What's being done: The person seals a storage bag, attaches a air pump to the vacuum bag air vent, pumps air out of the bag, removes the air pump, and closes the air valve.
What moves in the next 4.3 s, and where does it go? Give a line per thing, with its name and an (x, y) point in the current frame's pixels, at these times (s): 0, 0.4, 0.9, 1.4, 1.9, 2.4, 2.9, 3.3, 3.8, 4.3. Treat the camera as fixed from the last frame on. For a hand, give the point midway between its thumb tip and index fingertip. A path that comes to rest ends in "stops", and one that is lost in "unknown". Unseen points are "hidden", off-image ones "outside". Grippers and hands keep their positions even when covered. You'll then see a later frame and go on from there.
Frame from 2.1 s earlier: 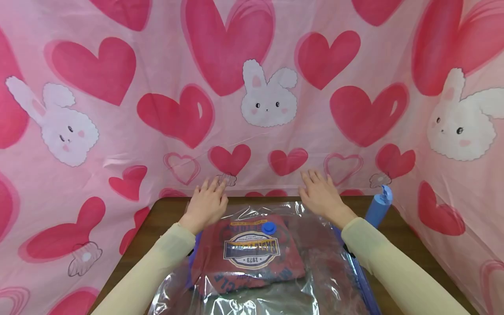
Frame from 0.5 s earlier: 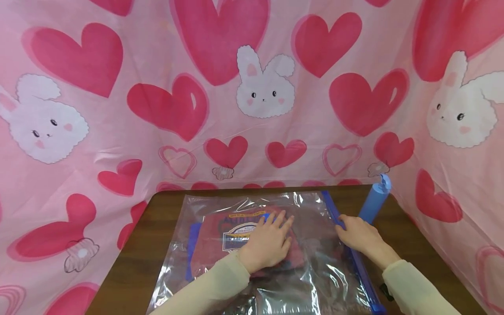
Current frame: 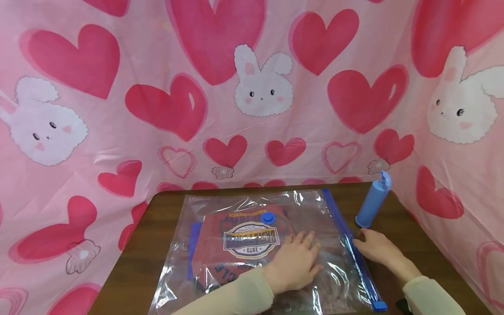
small blue sealing slider clip: (380, 305) (380, 305) (380, 305) (380, 305) (378, 307) (379, 307) outside outside hidden hidden
left hand: (324, 259) (328, 281) (331, 299) (331, 307) outside outside outside outside outside outside

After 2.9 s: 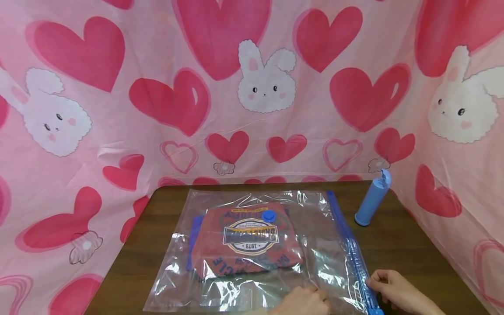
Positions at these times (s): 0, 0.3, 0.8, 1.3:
right hand: (371, 289) (373, 295) (372, 302) (370, 300)

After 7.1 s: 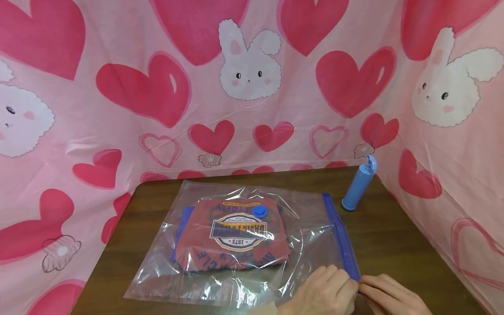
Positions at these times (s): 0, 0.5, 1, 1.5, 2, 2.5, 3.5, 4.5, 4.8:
small blue sealing slider clip: (359, 283) (360, 287) (359, 284) (359, 281) (360, 281) (358, 276) (358, 272) (349, 270) (349, 269)
left hand: (354, 295) (352, 291) (352, 290) (352, 289) (352, 289) (352, 281) stops
right hand: (366, 299) (364, 292) (363, 288) (359, 286) (358, 287) (360, 281) (356, 276) (352, 271) (352, 271)

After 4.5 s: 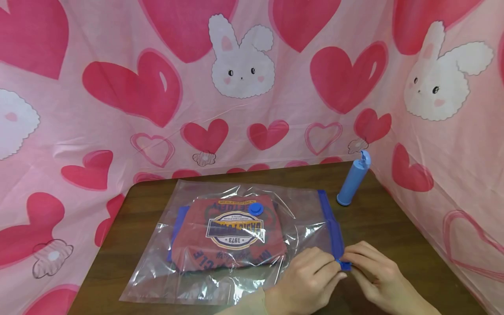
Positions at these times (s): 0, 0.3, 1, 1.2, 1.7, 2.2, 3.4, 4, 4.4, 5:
small blue sealing slider clip: (345, 265) (344, 264) (347, 263) (346, 261) (341, 255) (338, 251) (335, 245) (334, 242) (335, 240) (335, 238)
left hand: (345, 274) (345, 273) (344, 271) (344, 271) (346, 275) (347, 279) (349, 287) (352, 288) (356, 291) (359, 291)
right hand: (348, 266) (347, 266) (346, 266) (346, 265) (344, 260) (343, 256) (340, 250) (340, 248) (340, 246) (341, 243)

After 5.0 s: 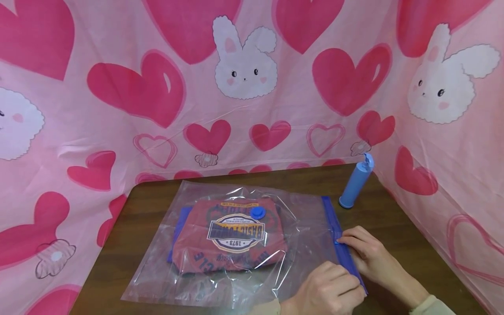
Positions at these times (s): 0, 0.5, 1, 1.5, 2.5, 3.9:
small blue sealing slider clip: (338, 242) (337, 240) (335, 238) (334, 236) (334, 232) (332, 225)
right hand: (343, 247) (343, 245) (341, 243) (339, 242) (337, 238) (337, 229)

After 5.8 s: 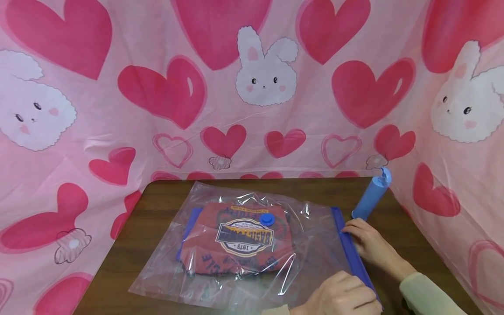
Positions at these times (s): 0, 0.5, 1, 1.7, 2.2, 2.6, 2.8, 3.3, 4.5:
small blue sealing slider clip: (343, 230) (342, 228) (341, 225) (339, 221) (339, 219) (339, 217) (339, 216) (338, 214) (334, 210)
right hand: (346, 235) (346, 232) (346, 230) (344, 226) (343, 225) (342, 223) (342, 223) (341, 220) (340, 216)

